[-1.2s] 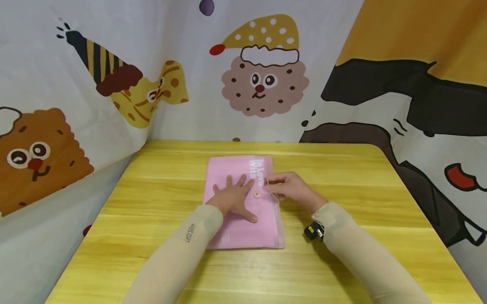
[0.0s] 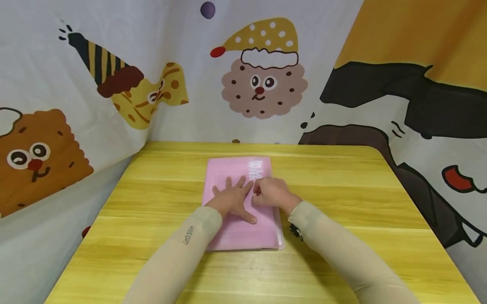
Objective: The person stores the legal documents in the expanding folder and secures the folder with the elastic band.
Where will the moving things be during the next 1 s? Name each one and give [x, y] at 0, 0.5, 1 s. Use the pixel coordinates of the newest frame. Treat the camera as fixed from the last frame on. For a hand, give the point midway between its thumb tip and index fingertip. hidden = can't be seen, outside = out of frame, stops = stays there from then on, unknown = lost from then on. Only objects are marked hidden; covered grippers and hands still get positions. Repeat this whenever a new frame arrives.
right hand: [257, 199] [264, 197] [276, 197]

